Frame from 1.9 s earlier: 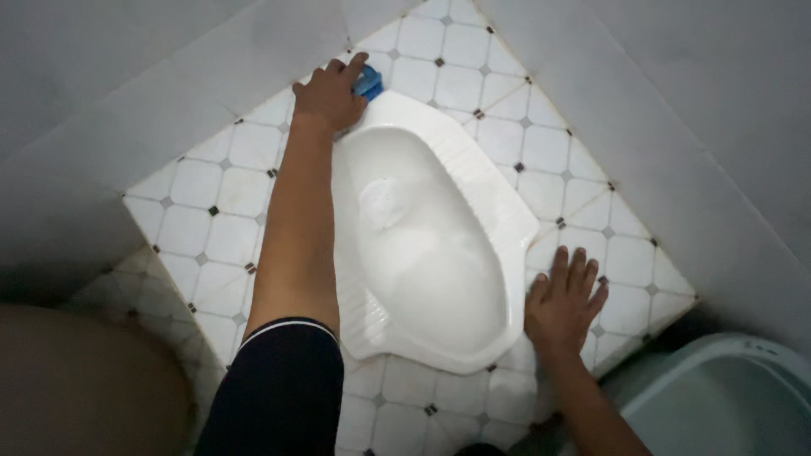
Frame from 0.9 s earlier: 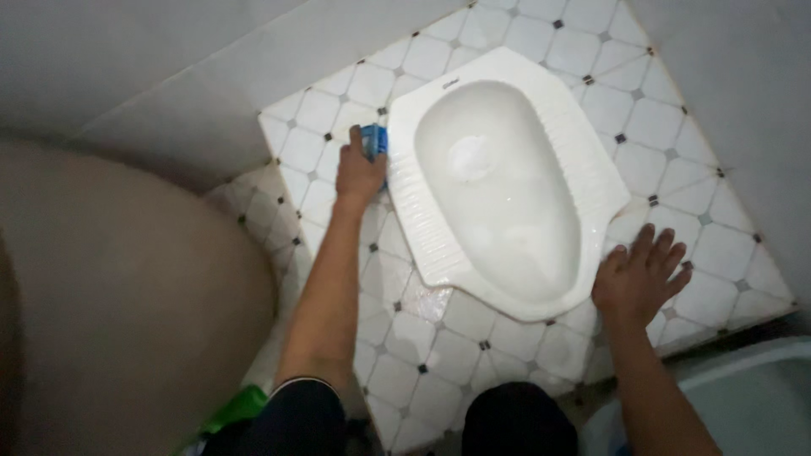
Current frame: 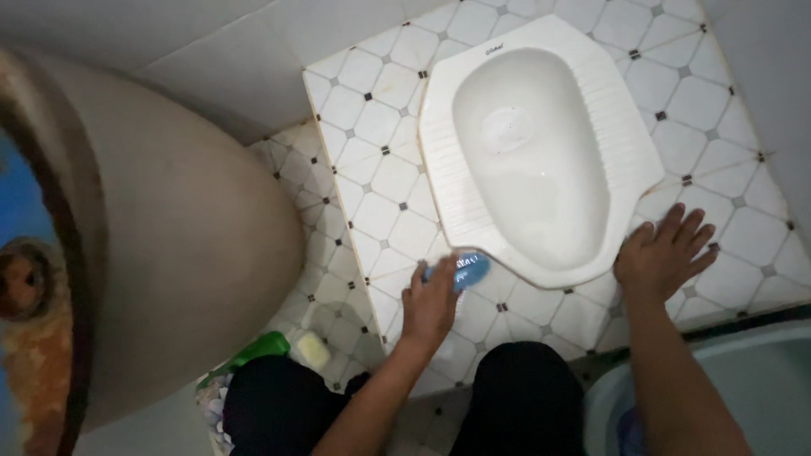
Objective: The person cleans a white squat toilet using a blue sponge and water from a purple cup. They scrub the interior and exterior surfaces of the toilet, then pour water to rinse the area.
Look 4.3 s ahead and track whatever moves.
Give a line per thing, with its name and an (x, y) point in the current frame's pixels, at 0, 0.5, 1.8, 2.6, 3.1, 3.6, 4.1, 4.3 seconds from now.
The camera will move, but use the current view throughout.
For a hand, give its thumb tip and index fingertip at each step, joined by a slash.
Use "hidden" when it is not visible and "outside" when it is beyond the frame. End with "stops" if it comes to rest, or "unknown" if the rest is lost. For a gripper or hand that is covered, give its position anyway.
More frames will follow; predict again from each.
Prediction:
blue scrub brush: (466, 270) (519, 288) (405, 191) (389, 140) (360, 92) (302, 68) (378, 54) (342, 51)
left hand: (458, 292)/(451, 255) (506, 305)/(539, 292) (424, 208)/(397, 175) (406, 153)/(376, 124) (377, 104)/(346, 79) (321, 75)/(289, 63) (364, 65)/(362, 47) (329, 68)/(324, 49)

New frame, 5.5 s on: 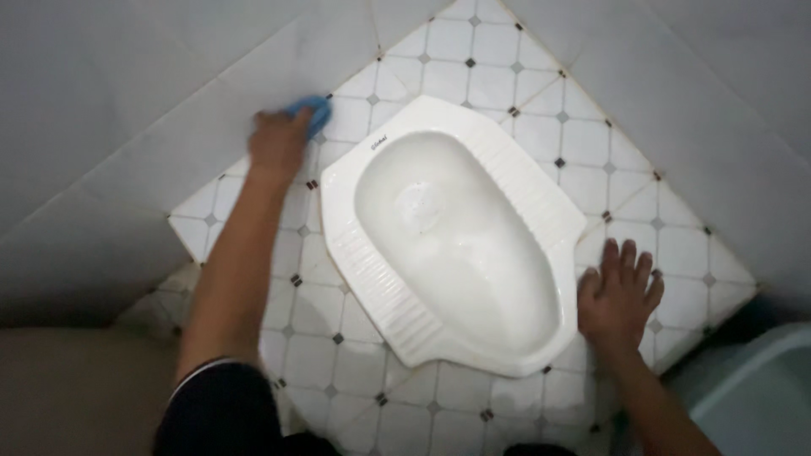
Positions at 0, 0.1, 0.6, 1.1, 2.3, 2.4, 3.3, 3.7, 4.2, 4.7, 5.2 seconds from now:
blue scrub brush: (309, 115) (349, 89) (311, 135) (207, 219) (264, 283) (261, 271) (354, 305) (367, 246) (468, 355) (393, 277) (401, 279)
left hand: (296, 130)/(308, 113) (334, 105)/(350, 84) (322, 164)/(292, 127) (228, 231)/(172, 213) (276, 303)/(239, 272) (275, 293)/(239, 257) (364, 324)/(332, 281) (365, 276)/(351, 227) (449, 380)/(463, 330) (388, 305)/(384, 254) (392, 307)/(399, 261)

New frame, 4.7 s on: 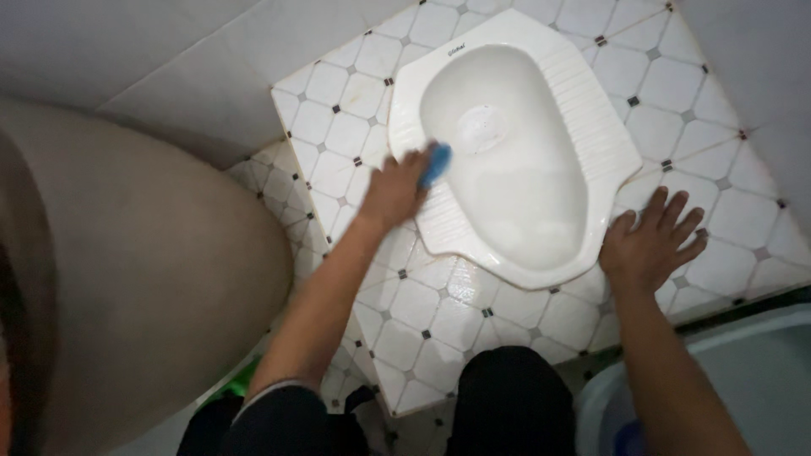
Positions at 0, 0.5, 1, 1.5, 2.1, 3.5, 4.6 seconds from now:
blue scrub brush: (436, 165) (443, 169) (401, 67) (498, 12) (401, 21) (553, 23) (399, 40)
left hand: (425, 190)/(433, 139) (428, 193)/(445, 151) (400, 95)/(389, 39) (498, 46)/outside (408, 44)/outside (532, 53)/outside (395, 53)/(395, 18)

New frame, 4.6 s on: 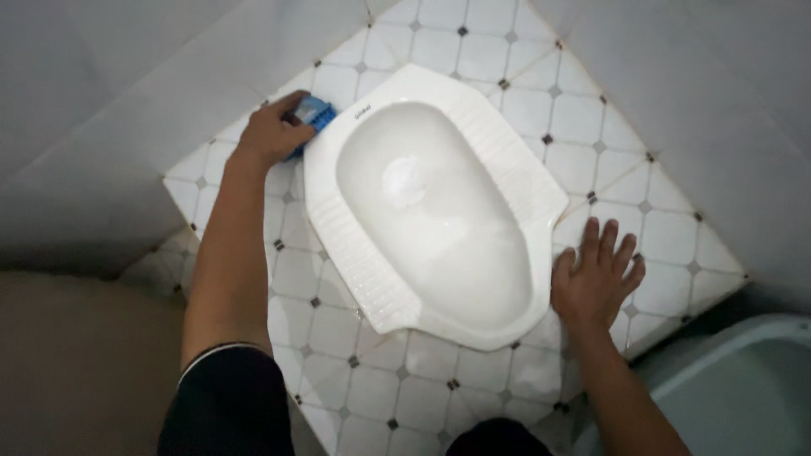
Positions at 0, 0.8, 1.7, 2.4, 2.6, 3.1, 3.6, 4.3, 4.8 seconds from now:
blue scrub brush: (312, 118) (302, 181) (355, 226) (391, 217) (417, 247) (436, 277) (460, 300) (458, 304) (507, 347)
left hand: (309, 132)/(303, 96) (307, 182)/(276, 165) (360, 251)/(342, 214) (382, 228)/(381, 217) (402, 249)/(403, 238) (421, 285)/(426, 269) (453, 307)/(459, 283) (449, 316)/(462, 284) (498, 369)/(506, 329)

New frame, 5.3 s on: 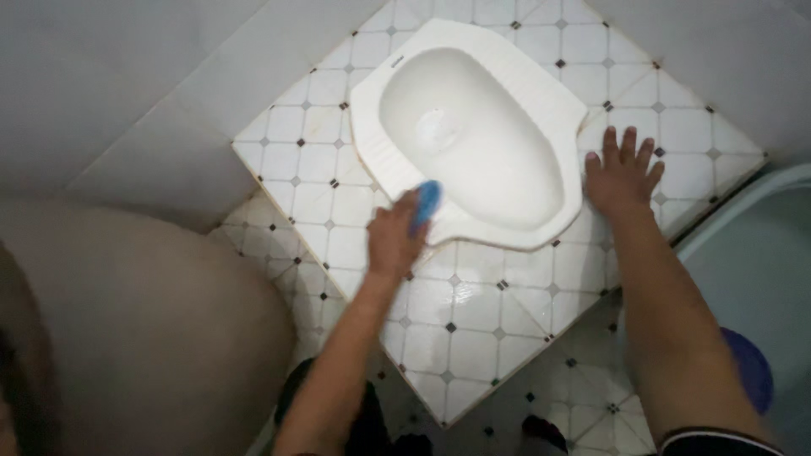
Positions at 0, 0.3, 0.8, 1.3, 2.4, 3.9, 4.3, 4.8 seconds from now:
blue scrub brush: (426, 205) (498, 218) (499, 216) (506, 264) (498, 258) (559, 67) (551, 71) (542, 75)
left hand: (425, 223)/(416, 190) (506, 243)/(491, 204) (502, 245)/(482, 205) (514, 291)/(485, 255) (402, 228)/(376, 201) (429, 241)/(380, 188) stops
right hand: (592, 157)/(614, 129) (590, 189)/(628, 158) (580, 221)/(603, 192) (567, 231)/(590, 203) (486, 277)/(517, 245) (552, 90)/(577, 40) (542, 91)/(575, 54) (540, 99)/(565, 75)

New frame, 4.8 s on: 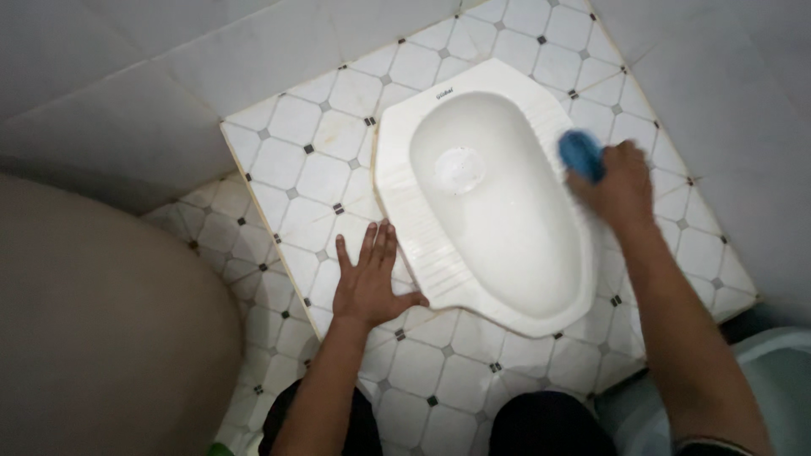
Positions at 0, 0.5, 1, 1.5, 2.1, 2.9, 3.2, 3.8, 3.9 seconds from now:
blue scrub brush: (582, 156) (588, 121) (569, 89) (411, 79) (501, 86) (430, 132) (490, 110) (423, 152) (427, 140)
right hand: (572, 178)/(604, 164) (572, 144)/(605, 130) (555, 106)/(587, 100) (406, 101)/(425, 68) (506, 112)/(520, 80) (431, 147)/(441, 129) (475, 114)/(501, 101) (426, 170)/(431, 149) (429, 158)/(433, 136)

